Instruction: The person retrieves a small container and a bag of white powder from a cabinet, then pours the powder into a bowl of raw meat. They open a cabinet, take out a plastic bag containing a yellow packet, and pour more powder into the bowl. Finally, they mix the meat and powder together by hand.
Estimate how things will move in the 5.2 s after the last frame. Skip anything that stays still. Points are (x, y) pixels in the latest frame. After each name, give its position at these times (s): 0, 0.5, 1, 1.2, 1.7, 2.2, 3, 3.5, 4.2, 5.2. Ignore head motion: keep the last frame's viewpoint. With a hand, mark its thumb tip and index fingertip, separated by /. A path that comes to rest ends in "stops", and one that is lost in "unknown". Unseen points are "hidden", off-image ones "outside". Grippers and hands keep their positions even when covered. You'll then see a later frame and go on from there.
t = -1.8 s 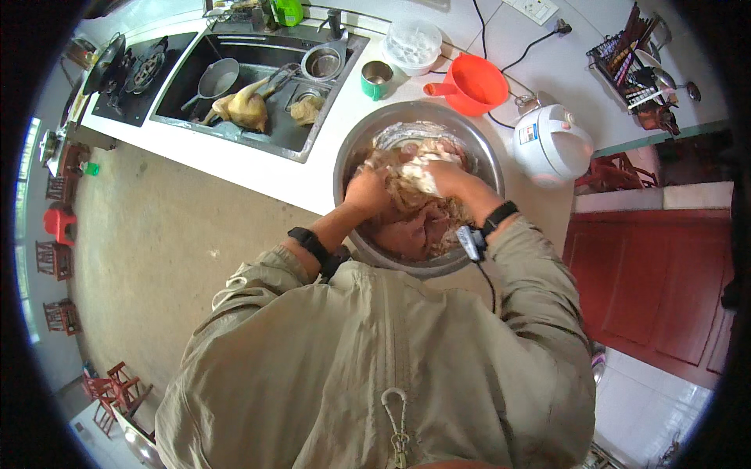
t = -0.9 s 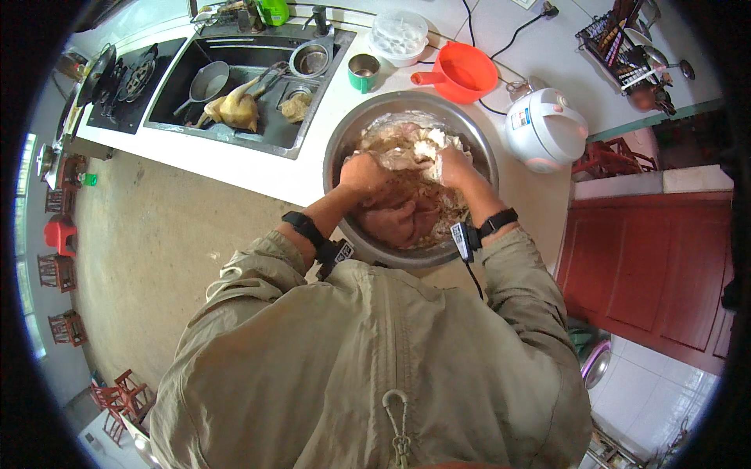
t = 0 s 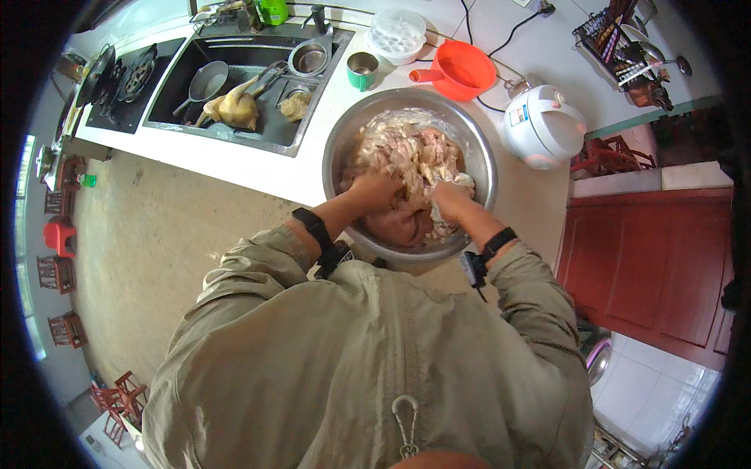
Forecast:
left hand: (394, 203)/(396, 190) (393, 173)/(389, 166) (370, 200)/(375, 188) (382, 187)/(387, 176) (387, 171)/(392, 163) (402, 199)/(402, 184) (383, 199)/(385, 188) (396, 177)/(399, 170) (390, 229)/(402, 223) (380, 166)/(373, 159)
right hand: (442, 206)/(438, 199) (414, 146)/(417, 142) (445, 210)/(442, 206) (431, 187)/(429, 185) (429, 165)/(425, 153) (422, 181)/(426, 179) (449, 212)/(444, 207) (417, 160)/(418, 156) (437, 219)/(430, 212) (412, 211)/(412, 206)

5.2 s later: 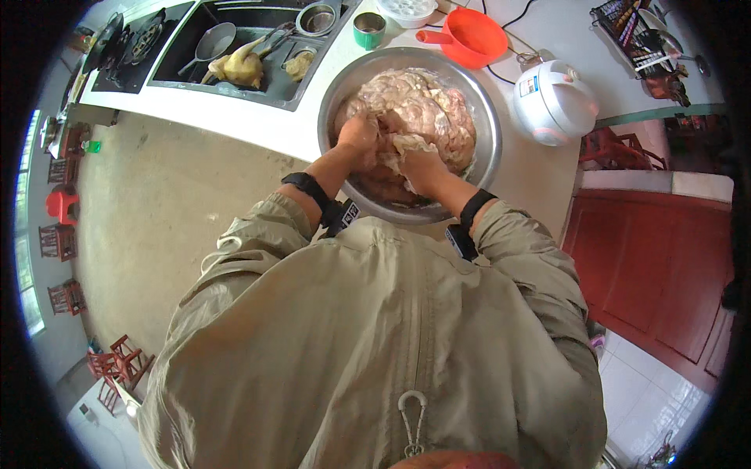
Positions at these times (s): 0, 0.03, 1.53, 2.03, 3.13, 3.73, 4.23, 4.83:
left hand: (380, 125)/(374, 118) (379, 126)/(375, 119) (412, 128)/(403, 130) (391, 101)/(394, 95) (389, 150)/(386, 142) (409, 134)/(408, 116) (383, 135)/(385, 121) (404, 126)/(390, 121)
right hand: (412, 174)/(412, 169) (409, 172)/(410, 168) (434, 125)/(427, 124) (436, 136)/(437, 131) (434, 148)/(435, 147) (424, 103)/(414, 102) (403, 111)/(389, 103) (433, 137)/(442, 129)

